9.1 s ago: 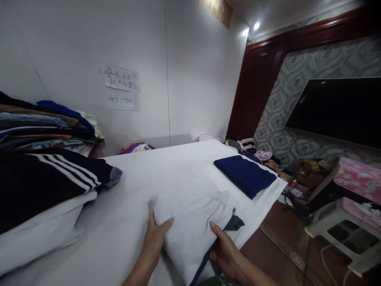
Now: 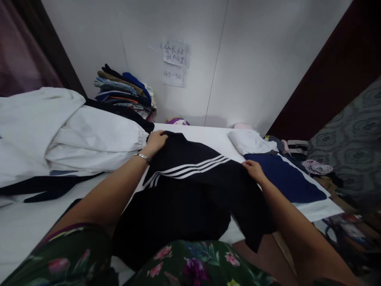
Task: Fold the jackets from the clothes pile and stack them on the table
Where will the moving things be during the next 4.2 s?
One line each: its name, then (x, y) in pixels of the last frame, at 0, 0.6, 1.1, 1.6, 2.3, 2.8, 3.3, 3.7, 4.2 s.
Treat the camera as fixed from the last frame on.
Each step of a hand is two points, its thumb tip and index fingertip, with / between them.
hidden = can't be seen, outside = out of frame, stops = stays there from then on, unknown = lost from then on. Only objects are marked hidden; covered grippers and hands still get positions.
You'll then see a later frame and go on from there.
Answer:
black jacket with white stripes: (185, 195) (178, 199) (167, 213) (135, 208) (115, 162) (173, 174) (198, 180) (199, 188) (201, 191)
left hand: (167, 137)/(169, 136) (164, 156)/(165, 153) (146, 198)/(150, 187) (53, 183)/(63, 176) unknown
right hand: (243, 163)/(242, 165) (233, 163)/(234, 166) (134, 201)/(131, 192) (186, 187)/(186, 161) (245, 105)/(246, 101) unknown

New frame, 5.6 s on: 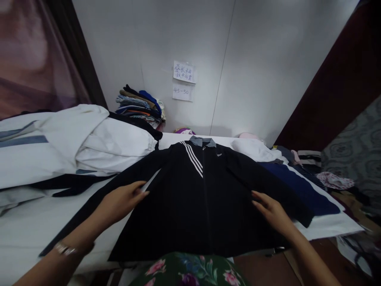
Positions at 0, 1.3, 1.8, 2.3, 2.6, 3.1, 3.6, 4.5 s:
black jacket with white stripes: (201, 199) (198, 191) (196, 188) (196, 185) (197, 186) (196, 188) (196, 188) (198, 179)
left hand: (145, 194)/(145, 185) (166, 160)/(161, 157) (165, 160)/(161, 158) (164, 161)/(160, 158) (165, 160)/(161, 158) (164, 161)/(160, 159) (164, 161)/(161, 159) (189, 140)/(186, 134)
right hand: (255, 202)/(250, 193) (194, 142)/(193, 140) (191, 148)/(189, 148) (195, 143)/(192, 143) (198, 148)/(194, 146) (212, 146)/(214, 145) (202, 147)/(205, 145) (211, 142)/(209, 141)

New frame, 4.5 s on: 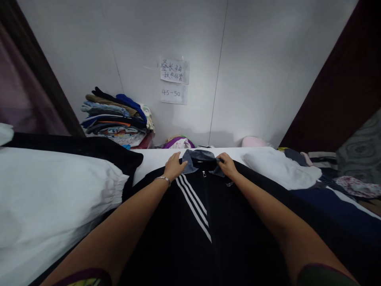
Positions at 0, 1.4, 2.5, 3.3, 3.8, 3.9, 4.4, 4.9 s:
black jacket with white stripes: (205, 234) (206, 236) (209, 267) (209, 267) (211, 271) outside outside outside
left hand: (186, 162)/(181, 153) (190, 145)/(185, 142) (176, 230)/(175, 208) outside/(140, 281) outside outside outside/(345, 266) (325, 125)/(311, 127)
right hand: (219, 162)/(215, 161) (214, 150)/(214, 142) (243, 238)/(238, 216) outside/(331, 265) outside outside outside/(367, 262) outside

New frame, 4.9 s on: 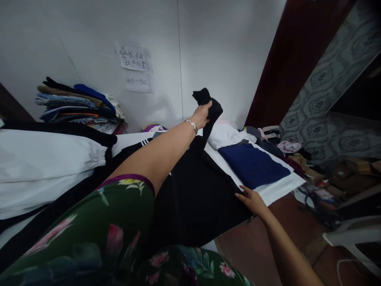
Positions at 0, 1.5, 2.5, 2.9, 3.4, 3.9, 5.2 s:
black jacket with white stripes: (182, 191) (157, 199) (173, 183) (172, 181) (167, 184) (155, 203) (156, 205)
left hand: (211, 102)/(212, 103) (158, 146)/(159, 147) (180, 136)/(179, 136) (179, 137)/(175, 136) (186, 143)/(184, 141) (171, 175)/(171, 174) (130, 163)/(130, 154)
right hand: (237, 193)/(238, 186) (188, 210)/(186, 195) (187, 210)/(185, 195) unknown

